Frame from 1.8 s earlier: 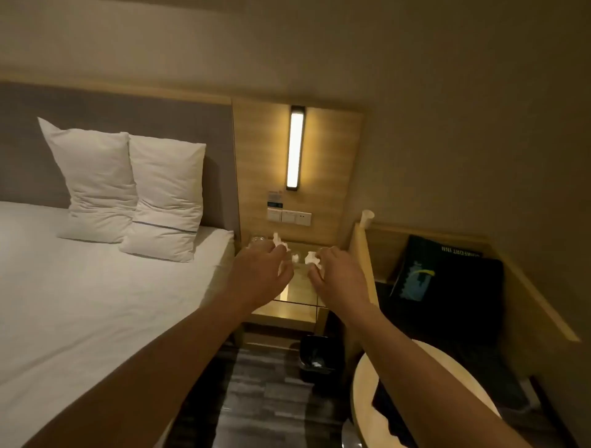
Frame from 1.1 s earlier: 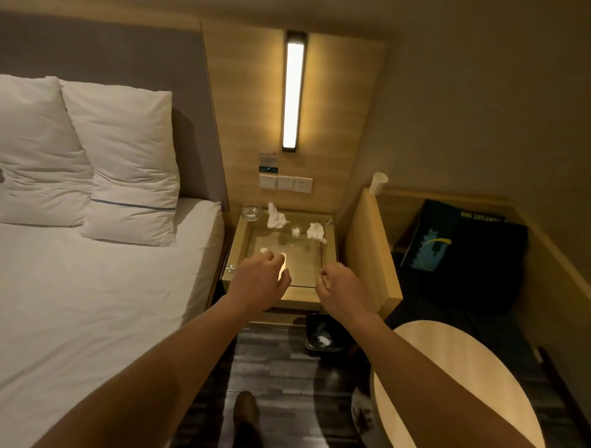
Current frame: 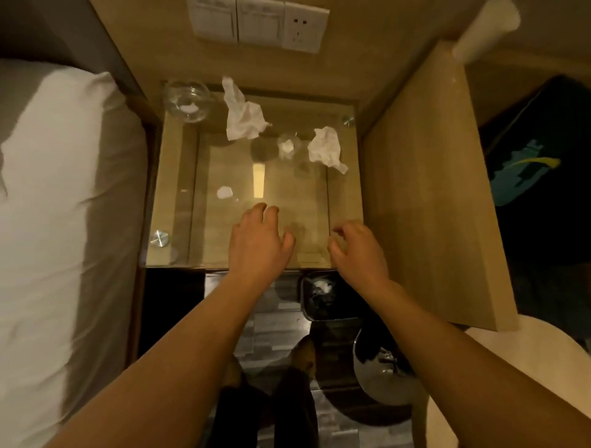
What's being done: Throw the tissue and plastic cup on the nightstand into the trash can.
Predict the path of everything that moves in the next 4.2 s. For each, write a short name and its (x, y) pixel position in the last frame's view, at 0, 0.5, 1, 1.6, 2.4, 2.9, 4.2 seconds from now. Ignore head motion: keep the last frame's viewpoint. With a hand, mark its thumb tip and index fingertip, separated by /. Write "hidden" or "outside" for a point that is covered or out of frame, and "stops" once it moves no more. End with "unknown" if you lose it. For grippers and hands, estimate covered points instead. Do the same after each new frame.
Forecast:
small crumpled white tissue: (326, 149) (326, 149) (318, 150) (349, 235) (335, 291) (329, 285) (329, 285)
clear plastic cup: (288, 147) (288, 147) (288, 147) (288, 147) (288, 147) (288, 147) (352, 291)
left hand: (287, 230)/(274, 211) (290, 223)/(275, 197) stops
right hand: (332, 237)/(333, 228) (332, 185)/(335, 177) (312, 158)/(312, 151) (346, 230)/(348, 233) (359, 288)/(350, 288) (292, 164)/(308, 149) (342, 299)/(361, 282)

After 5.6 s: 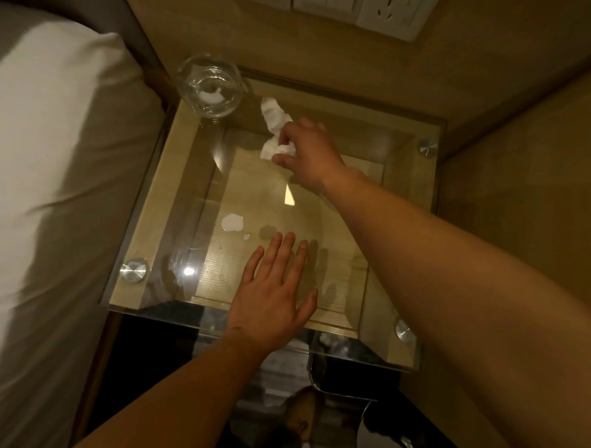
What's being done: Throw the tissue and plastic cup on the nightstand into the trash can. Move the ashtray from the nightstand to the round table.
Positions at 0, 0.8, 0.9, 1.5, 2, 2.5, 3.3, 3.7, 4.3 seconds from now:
large crumpled white tissue: (276, 132) (382, 326) (388, 359) (338, 344) stops
round glass ashtray: (211, 87) (211, 87) (211, 87) (211, 87) (211, 87) (211, 87) (220, 97) (240, 106) (502, 398)
left hand: (312, 287)/(298, 243) (312, 287)/(298, 242) (313, 287)/(299, 243) (309, 287)/(297, 251) (279, 313)/(266, 291) (173, 160)/(171, 162) (184, 83)/(182, 96) (201, 84)/(200, 105) outside/(513, 376)
right hand: (274, 155)/(280, 147) (382, 367)/(390, 385) (391, 402)/(391, 420) (376, 396)/(376, 384) (437, 355)/(430, 365) (308, 153)/(307, 164) (225, 91)/(226, 93) (256, 115)/(256, 108) outside

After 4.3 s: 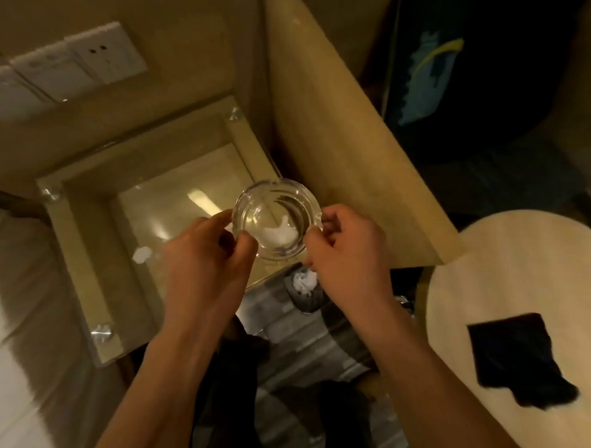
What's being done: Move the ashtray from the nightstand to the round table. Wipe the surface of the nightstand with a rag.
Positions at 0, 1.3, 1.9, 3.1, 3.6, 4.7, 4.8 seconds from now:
round glass ashtray: (276, 219) outside outside outside outside hidden hidden
dark cloth rag: (519, 359) (519, 359) (519, 359) (553, 369) (471, 340) (46, 192) (53, 186)
left hand: (254, 222)/(247, 206) outside/(588, 340) (587, 331)/(564, 329) (543, 344)/(529, 340) (462, 329)/(451, 318) outside outside
right hand: (311, 230)/(309, 224) outside outside outside (546, 343)/(546, 339) (36, 155)/(40, 152) (44, 149)/(58, 145)

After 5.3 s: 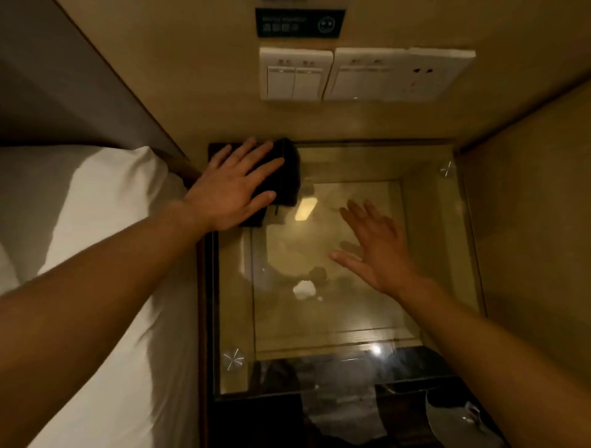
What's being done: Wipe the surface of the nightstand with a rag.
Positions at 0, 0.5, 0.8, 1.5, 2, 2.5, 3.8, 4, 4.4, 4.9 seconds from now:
dark cloth rag: (259, 178) (258, 180) (257, 196) (263, 286) (263, 339) (281, 377) (289, 156) (287, 168) (287, 165) (299, 214)
left hand: (273, 192)/(279, 159) (272, 198)/(276, 161) (271, 212)/(273, 175) (273, 302)/(270, 260) (277, 363)/(266, 317) (286, 409)/(288, 363) (271, 261)/(258, 227) stops
right hand: (332, 251)/(342, 208) (321, 260)/(339, 209) (321, 259)/(339, 209) (321, 262)/(339, 211) (322, 265)/(340, 212) (323, 264)/(339, 212) (307, 181)/(294, 152) (302, 176)/(298, 157) (283, 182)/(268, 164) (295, 233)/(277, 213)

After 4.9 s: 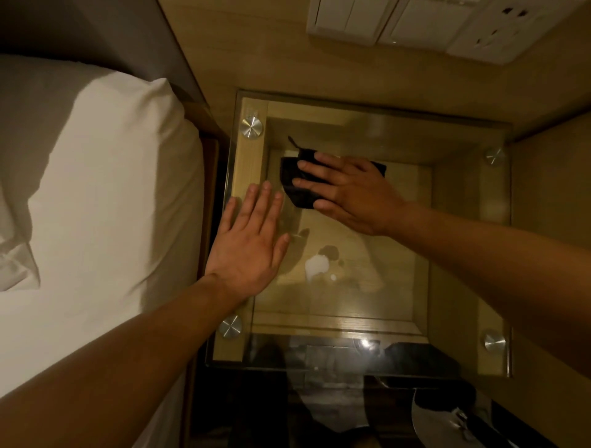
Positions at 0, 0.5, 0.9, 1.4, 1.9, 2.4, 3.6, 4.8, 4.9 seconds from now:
dark cloth rag: (325, 179) (332, 231) (333, 267) (325, 318) (330, 356) (450, 324) (396, 196) (408, 371) (414, 387)
left hand: (286, 232)/(274, 192) (287, 232)/(275, 191) (287, 232)/(275, 191) (288, 234)/(276, 193) (289, 233)/(277, 192) (358, 247)/(343, 206) (354, 247)/(339, 206) (358, 246)/(342, 205) (371, 247)/(358, 206)
right hand: (316, 200)/(299, 177) (325, 252)/(307, 228) (321, 289)/(302, 262) (316, 342)/(298, 316) (328, 375)/(310, 365) (450, 321)/(425, 304) (395, 218)/(378, 191) (417, 386)/(390, 367) (422, 394)/(397, 374)

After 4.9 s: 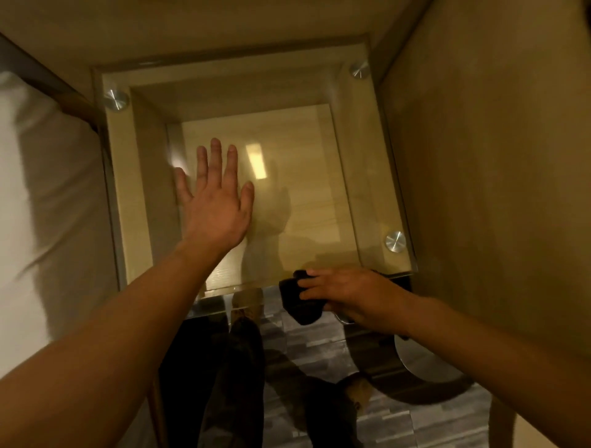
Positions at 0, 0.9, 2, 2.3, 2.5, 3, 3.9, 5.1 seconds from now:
dark cloth rag: (316, 296) (312, 54) (345, 212) (352, 257) (361, 285) (396, 107) (353, 115) (531, 419)
left hand: (248, 180)/(227, 146) (278, 176)/(266, 144) (279, 175)/(266, 143) (281, 176)/(267, 144) (281, 175)/(267, 143) (328, 183)/(319, 150) (326, 184)/(317, 150) (534, 446)/(503, 362)
right hand: (322, 299)/(301, 289) (312, 80)/(300, 57) (351, 232)/(331, 215) (369, 273)/(340, 262) (382, 291)/(347, 286) (399, 110)/(389, 93) (358, 127)/(349, 111) (572, 431)/(527, 395)

